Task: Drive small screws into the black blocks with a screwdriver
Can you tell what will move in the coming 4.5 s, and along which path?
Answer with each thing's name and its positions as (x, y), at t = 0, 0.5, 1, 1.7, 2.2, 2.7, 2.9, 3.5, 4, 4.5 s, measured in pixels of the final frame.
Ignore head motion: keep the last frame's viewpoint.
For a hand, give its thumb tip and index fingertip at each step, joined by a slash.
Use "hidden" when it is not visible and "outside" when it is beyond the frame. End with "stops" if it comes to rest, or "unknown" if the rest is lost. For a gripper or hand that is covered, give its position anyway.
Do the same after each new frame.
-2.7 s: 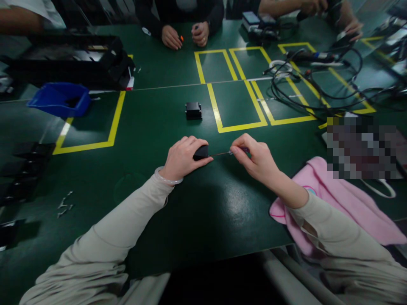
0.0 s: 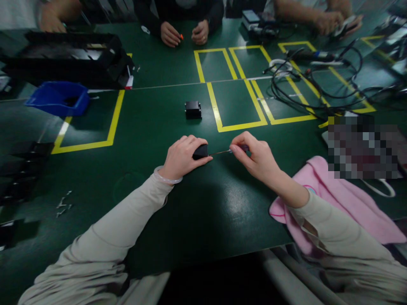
right hand: (231, 148)/(232, 149) (231, 148)/(229, 149) (233, 149)/(228, 141) (233, 150)/(228, 145) (233, 148)/(230, 146) (231, 149)/(230, 149) (232, 148)/(228, 143) (232, 148)/(229, 148) (233, 148)/(228, 143) (232, 151)/(228, 148)

